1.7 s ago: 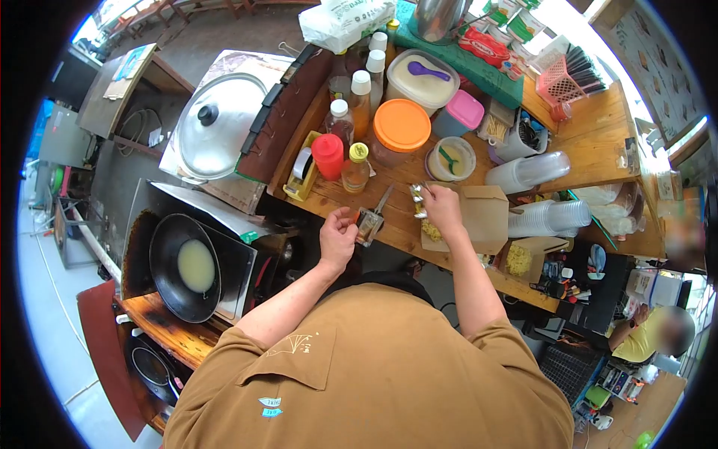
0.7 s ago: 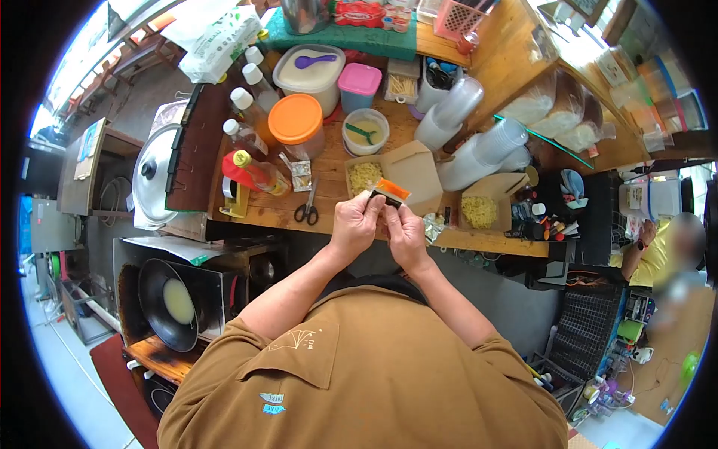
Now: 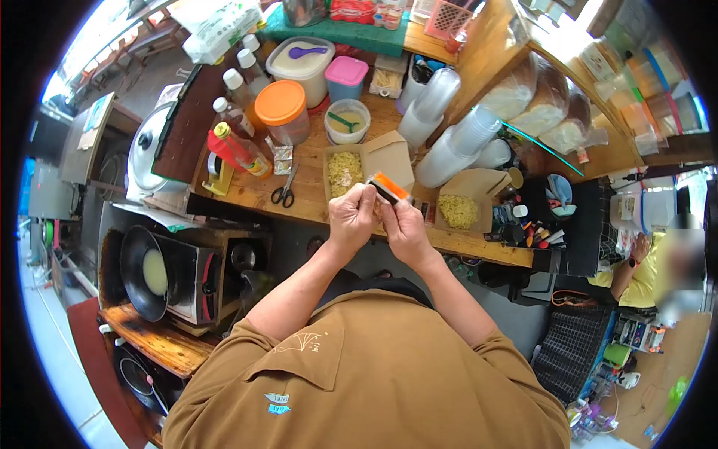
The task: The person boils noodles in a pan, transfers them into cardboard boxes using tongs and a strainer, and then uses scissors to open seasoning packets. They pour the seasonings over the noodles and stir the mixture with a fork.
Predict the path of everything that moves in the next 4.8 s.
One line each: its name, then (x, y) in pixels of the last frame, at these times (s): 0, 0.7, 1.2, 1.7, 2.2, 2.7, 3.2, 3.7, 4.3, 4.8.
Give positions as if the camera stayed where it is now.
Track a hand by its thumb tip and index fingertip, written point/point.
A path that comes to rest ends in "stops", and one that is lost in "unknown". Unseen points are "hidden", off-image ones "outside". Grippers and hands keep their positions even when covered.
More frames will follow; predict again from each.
black-handled scissors: (286, 189) (290, 181) (292, 180) (304, 249) (334, 199) (343, 207) (289, 200) (221, 200) (198, 205) (217, 190)
orange and black sauce sachet: (388, 189) (358, 281) (334, 271) (415, 218) (402, 204) (397, 214) (344, 201) (272, 193) (254, 189) (268, 181)
left hand: (374, 191)/(377, 201) (285, 195)/(279, 189) (286, 192)/(283, 190) (291, 290)/(301, 251) (314, 233)/(343, 197) (320, 233)/(355, 200) (269, 217)/(302, 189) (212, 222)/(237, 183) (200, 216)/(236, 176) (219, 203)/(250, 170)
right hand: (386, 203)/(381, 206) (377, 283)/(383, 278) (330, 276)/(326, 274) (415, 218)/(410, 209) (398, 203)/(392, 194) (389, 213)/(383, 205) (335, 202)/(329, 194) (261, 200)/(260, 196) (240, 201)/(240, 193) (253, 195)/(255, 187)

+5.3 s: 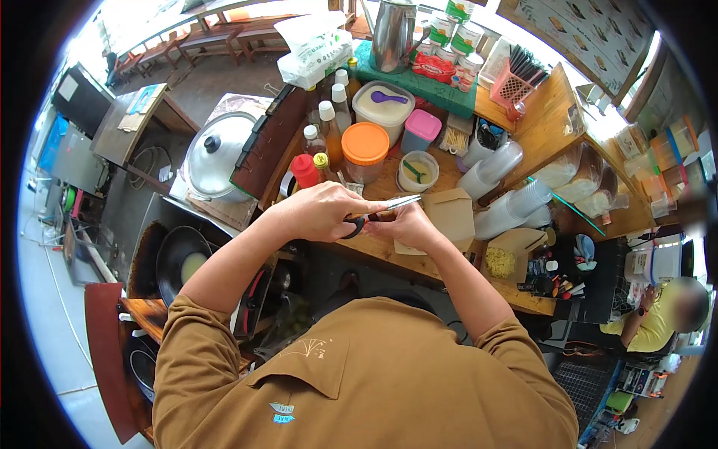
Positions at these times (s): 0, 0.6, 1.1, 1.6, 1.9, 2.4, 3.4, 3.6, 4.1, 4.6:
black-handled scissors: (370, 212) (362, 228) (376, 219) (360, 227) stops
orange and black sauce sachet: (383, 216) (412, 226) stops
left hand: (352, 225)/(389, 206) (357, 236)/(358, 224) (390, 226)/(380, 226) (411, 223)/(406, 231) (410, 221)/(403, 230) (409, 222)/(407, 230) (413, 218)/(406, 225) (419, 221)/(412, 225) stops
right hand: (368, 225)/(369, 222) (412, 223)/(409, 222) (414, 222)/(407, 219) (409, 226)/(404, 223) (410, 225)/(407, 223) (415, 226)/(412, 226) (413, 219)/(410, 218) stops

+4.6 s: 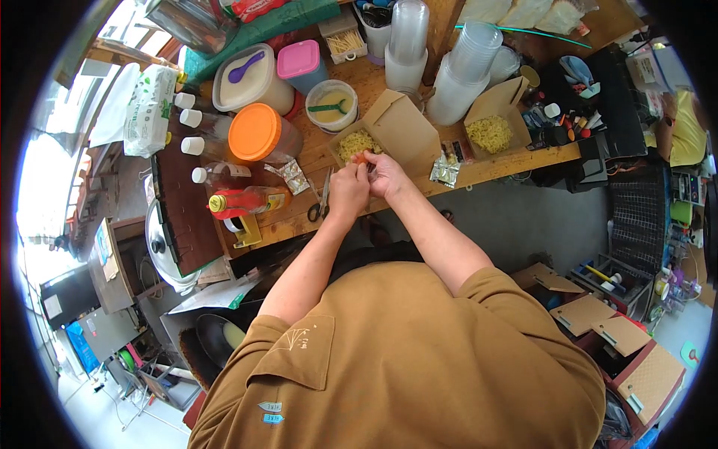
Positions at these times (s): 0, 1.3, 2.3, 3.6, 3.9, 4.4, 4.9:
black-handled scissors: (322, 200) (322, 200) (322, 200) (312, 232) (404, 242) (511, 180) (558, 206)
orange and black sauce sachet: (362, 161) (350, 192) hidden hidden hidden hidden hidden
silver foil seasoning packet: (445, 169) (445, 169) (445, 169) (476, 143) (490, 155) (529, 204) (573, 202)
left hand: (364, 167)/(359, 173) (340, 191)/(351, 197) (346, 336)/(347, 338) (316, 256)/(313, 233) (410, 273)/(401, 233) (531, 203)/(520, 180) (577, 215)/(571, 193)
right hand: (363, 153)/(359, 154) (414, 171)/(400, 178) (470, 191)/(468, 179) (488, 150)/(485, 138) (502, 172)/(495, 152) (544, 196)/(541, 195) (587, 209)/(586, 203)

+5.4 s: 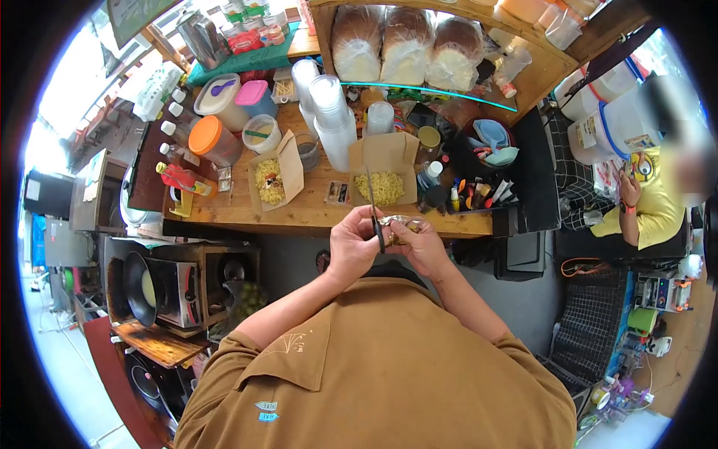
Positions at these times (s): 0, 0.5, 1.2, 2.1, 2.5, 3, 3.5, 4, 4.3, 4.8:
black-handled scissors: (376, 221) (382, 222) (356, 191) (384, 219) (363, 228) (284, 256) (195, 301) (207, 269) (215, 253) (226, 230)
silver foil seasoning packet: (398, 229) (396, 218) (416, 204) (429, 219) (401, 220) (303, 241) (196, 291) (224, 285) (324, 233) (385, 192)
left hand: (389, 229)/(381, 216) (377, 227)/(379, 209) (351, 212)/(361, 188) (382, 243)/(391, 216) (360, 251)/(377, 220) (277, 279)/(290, 236) (190, 319)/(182, 295) (232, 356)/(233, 355) (245, 351)/(242, 347) (233, 235)/(219, 233)
right hand: (395, 221)/(387, 222) (390, 217)/(379, 214) (421, 199)/(409, 195) (425, 216)/(420, 213) (395, 220)/(391, 219) (292, 251)/(288, 247) (195, 305)/(194, 302) (225, 282)/(224, 278) (320, 236)/(321, 230) (388, 188)/(393, 181)

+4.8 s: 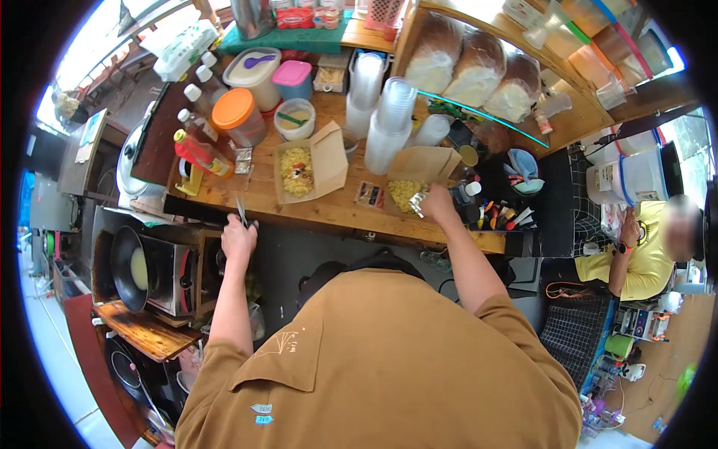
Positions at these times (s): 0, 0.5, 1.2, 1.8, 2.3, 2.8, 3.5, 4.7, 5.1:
black-handled scissors: (243, 218) (261, 179) (267, 179) stops
silver foil seasoning packet: (418, 202) (421, 189) (414, 186) (417, 187) stops
left hand: (253, 224)/(236, 220) (271, 192)/(259, 185) (412, 190)/(409, 187) (412, 188)/(409, 184) (414, 189)/(409, 186) (415, 189)/(410, 187) (411, 189)/(408, 186) stops

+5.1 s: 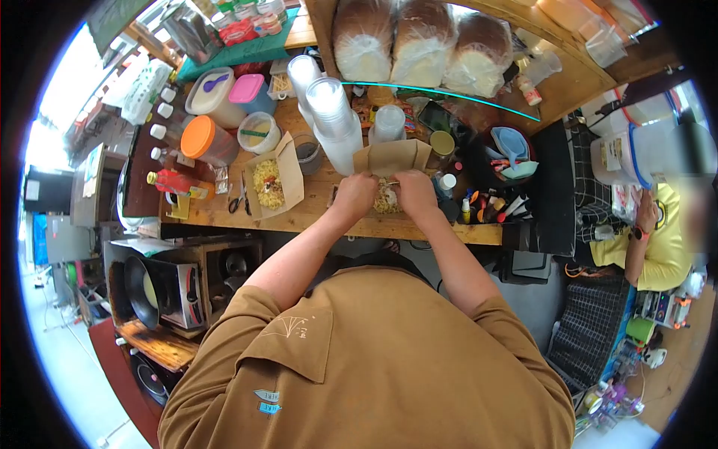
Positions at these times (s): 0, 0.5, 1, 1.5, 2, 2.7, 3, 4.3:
left hand: (372, 189)/(370, 188) (378, 190)/(378, 187) (379, 189)/(377, 188) (384, 191)/(375, 189) (376, 192)/(374, 190) (375, 194)/(373, 189) (379, 192)/(374, 190) (237, 335)/(233, 332)
right hand: (397, 187)/(396, 186) (401, 187)/(397, 184) (399, 187)/(397, 189) (402, 189)/(402, 189) (400, 196)/(401, 194) (406, 199)/(404, 196) (403, 194)/(403, 193) (233, 251)/(235, 246)

